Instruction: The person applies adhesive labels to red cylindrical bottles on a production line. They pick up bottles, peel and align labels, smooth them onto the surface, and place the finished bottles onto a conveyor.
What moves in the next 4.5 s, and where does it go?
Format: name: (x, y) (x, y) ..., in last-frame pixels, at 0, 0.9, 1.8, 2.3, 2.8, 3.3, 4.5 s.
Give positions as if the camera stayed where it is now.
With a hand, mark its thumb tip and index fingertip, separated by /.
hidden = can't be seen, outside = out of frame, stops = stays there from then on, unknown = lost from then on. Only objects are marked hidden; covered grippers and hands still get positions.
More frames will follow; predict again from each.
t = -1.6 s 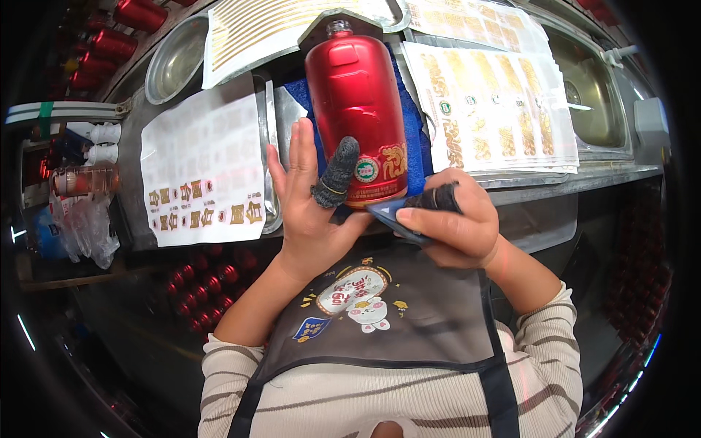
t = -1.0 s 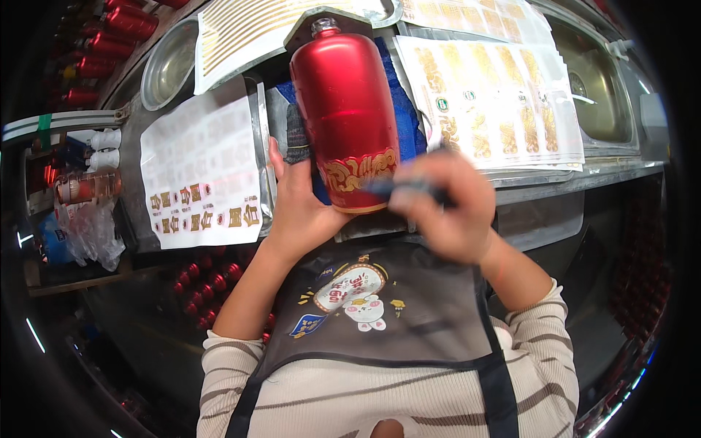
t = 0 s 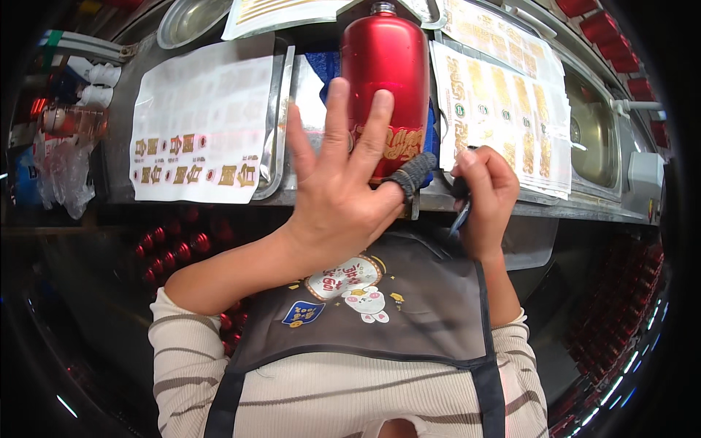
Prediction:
dark blue squeegee card: (461, 210) (431, 186) (537, 115) (556, 84) (561, 100) (558, 131) (548, 151)
left hand: (389, 199)/(394, 176) (403, 170)/(392, 120) (232, 69)/(228, 53) (215, 94)/(210, 77) (170, 145)/(162, 137) (204, 118)/(172, 90) (191, 122)/(190, 114)
right hand: (461, 157)/(455, 170) (413, 189)/(423, 151) (541, 78)/(542, 72) (539, 55)/(544, 46) (553, 60)/(555, 52) (547, 80)/(548, 65) (538, 101)/(539, 85)

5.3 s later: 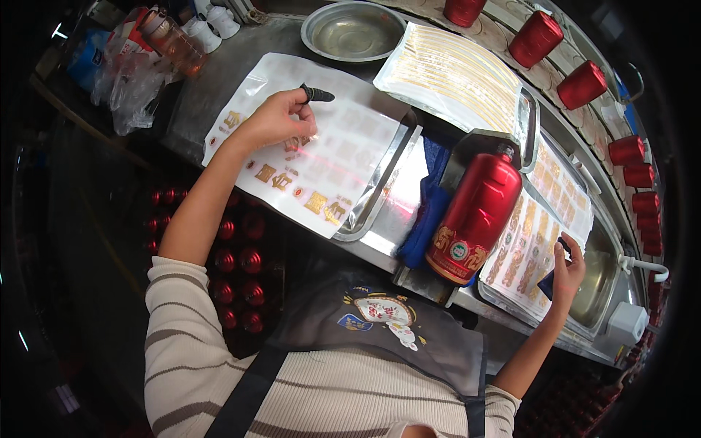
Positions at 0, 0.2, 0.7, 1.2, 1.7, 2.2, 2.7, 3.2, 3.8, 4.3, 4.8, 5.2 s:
dark blue squeegee card: (548, 285) (544, 286) (514, 309) (481, 287) (491, 297) (482, 278) hidden hidden hidden (492, 262) (493, 251) (494, 250)
gold Chinese-character label: (297, 142) (325, 94) (349, 50) (404, 118) (487, 210) (483, 203) (484, 205) (482, 209) stops
left hand: (312, 129)/(317, 116) (338, 72)/(335, 62) (352, 39)/(349, 21) (403, 95)/(400, 84) (505, 181)/(503, 168) (492, 156)/(495, 145) (477, 220)/(469, 182) (469, 230)/(464, 172) (469, 231)/(464, 171) (475, 232)/(466, 187) (474, 236)/(465, 184) (475, 230)/(467, 181)
right hand: (559, 245)/(564, 234) (556, 247)/(561, 236) (527, 271)/(532, 258) (457, 278)/(498, 229) (494, 249)/(512, 214) (485, 223)/(501, 190) (484, 232)/(519, 185) (478, 229)/(506, 181) (478, 231)/(507, 179) (508, 195)/(516, 179) (501, 178)/(507, 172) (502, 179)/(507, 170)

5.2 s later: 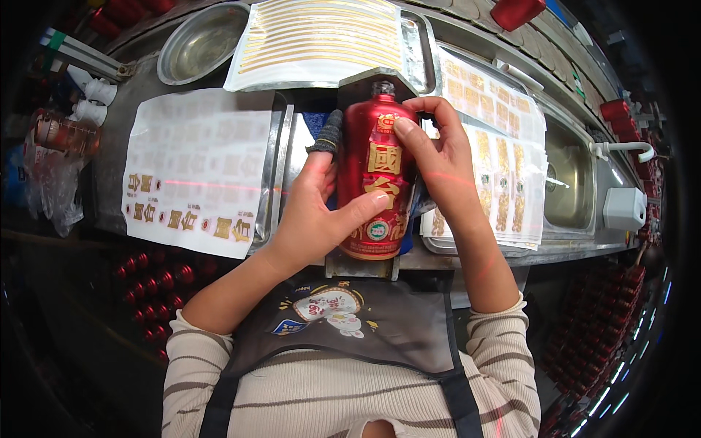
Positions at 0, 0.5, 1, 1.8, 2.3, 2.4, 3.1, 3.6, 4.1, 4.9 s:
dark blue squeegee card: (422, 205) (420, 204) (423, 197) (423, 242) (415, 245) (418, 245) (415, 220) (423, 245) (417, 246) (455, 102)
left hand: (382, 195)/(358, 142) (379, 114)/(361, 105) (381, 111)/(363, 102) (366, 177)/(338, 158) (378, 190)/(342, 165) (376, 190)/(342, 165) (382, 135)/(349, 123) (373, 186)/(337, 163) (367, 187)/(338, 121) (380, 196)/(344, 164)
right hand: (397, 123)/(405, 109) (389, 119)/(400, 110) (397, 111)/(399, 108) (405, 177)/(414, 143) (394, 179)/(411, 147) (398, 176)/(412, 146) (398, 133)/(412, 125) (400, 180)/(416, 144) (386, 192)/(411, 147) (433, 102)/(446, 81)

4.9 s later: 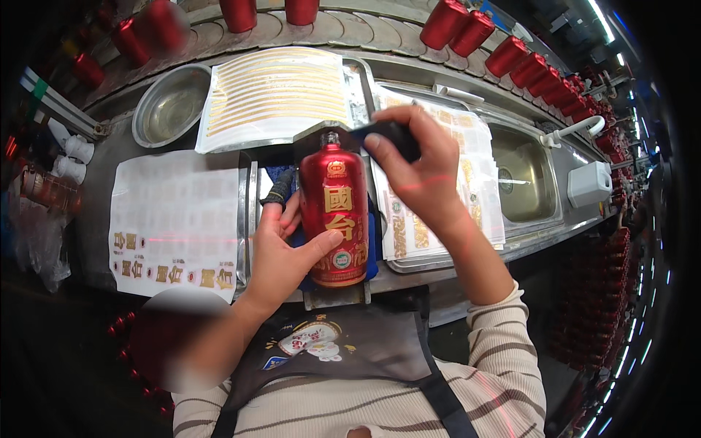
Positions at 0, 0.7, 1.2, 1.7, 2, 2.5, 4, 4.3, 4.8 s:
red bottle with gold decoration: (334, 214) (326, 219) (330, 211) (335, 211) (330, 212) (333, 213) (333, 212) (325, 209) (347, 197)
dark blue squeegee card: (386, 139) (369, 210) (357, 258) (395, 209) (378, 254) (370, 259) (393, 221) (386, 237) hidden
gold Chinese-character label: (338, 208) (318, 207) (333, 203) (333, 201) (332, 204) (337, 207) (336, 197) (329, 194) (352, 178)
left hand: (338, 232)/(303, 210) (321, 233)/(293, 194) (321, 225)/(302, 206) (348, 247)/(342, 220) (345, 255)/(334, 229) (314, 209)/(305, 192) (342, 235)/(310, 192) (344, 244)/(307, 198) (330, 120)/(316, 125)
right hand: (367, 143)/(375, 122) (336, 172)/(341, 157) (353, 253)/(357, 235) (399, 195)/(401, 186) (368, 220)/(372, 216) (347, 217)/(368, 200) (391, 207)/(398, 197) (384, 223)/(392, 211) (380, 240)/(389, 199)

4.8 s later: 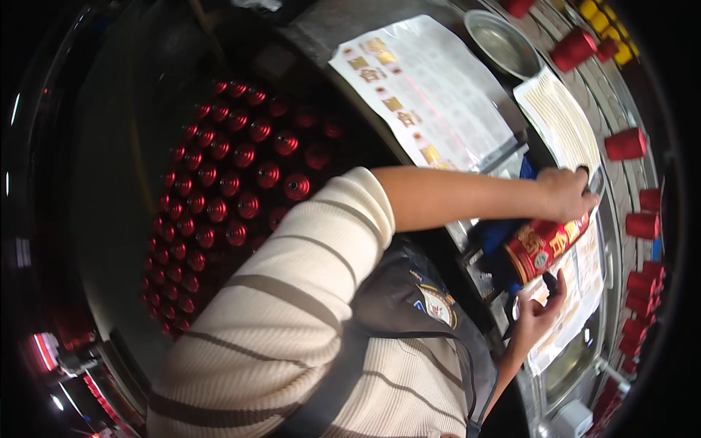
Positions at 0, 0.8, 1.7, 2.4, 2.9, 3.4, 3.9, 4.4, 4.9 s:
red bottle with gold decoration: (545, 241) (198, 254) (192, 237) hidden hidden hidden hidden hidden hidden
dark blue squeegee card: hidden hidden hidden (529, 359) (535, 336) (582, 283) (643, 223) (640, 244) (636, 279)
gold Chinese-character label: (561, 235) (219, 272) hidden hidden hidden hidden hidden hidden hidden
plain red bottle: hidden hidden hidden outside outside outside outside (564, 25) (621, 53)
plain red bottle: hidden hidden hidden (632, 165) (632, 165) (632, 165) (649, 212) (656, 213) hidden
left hand: (595, 196)/(576, 183) (177, 238)/(164, 243) (194, 226)/(190, 228) outside outside outside (589, 21)/(573, 10) (572, 1)/outside (611, 52)/(592, 31)
right hand: (530, 288)/(559, 272) (376, 227)/(350, 140) (465, 253)/(488, 201) (557, 330)/(564, 325) (553, 304)/(560, 298) (604, 250)/(614, 250) (653, 196)/(660, 226) (649, 211)/(654, 233) (650, 250)/(660, 266)

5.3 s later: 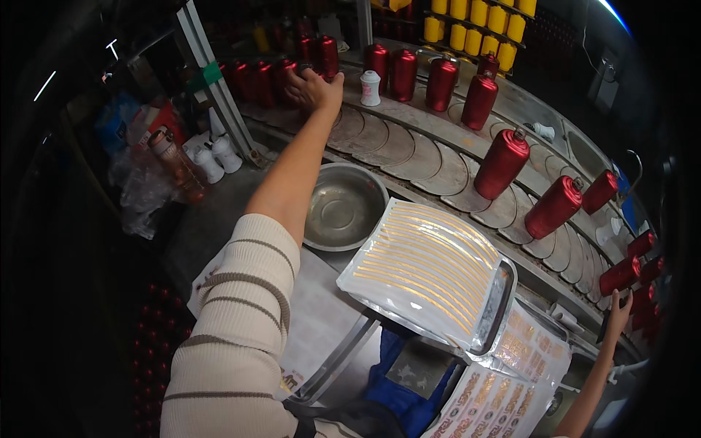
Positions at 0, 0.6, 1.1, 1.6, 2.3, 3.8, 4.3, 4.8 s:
dark blue squeegee card: (605, 326) (554, 422) (545, 428) outside outside hidden hidden hidden
plain red bottle: (310, 96) (373, 113) (419, 126) (419, 126) (419, 126) hidden hidden hidden
plain red bottle: (264, 84) (264, 84) (264, 84) (341, 101) outside (439, 415) (449, 402) (444, 398)
left hand: (344, 76)/(311, 71) (391, 94)/(365, 80) (351, 61)/(324, 60) (367, 69)/(355, 73) (354, 130)/(369, 141) (455, 417)/(440, 385) (474, 417)/(452, 381) (458, 414)/(446, 383)
right hand: (622, 294)/(634, 290) (575, 388)/(591, 377) (566, 396)/(581, 384) (552, 414)/(564, 404) (480, 411)/(529, 371) outside/(465, 422) outside/(434, 433) outside/(462, 420)

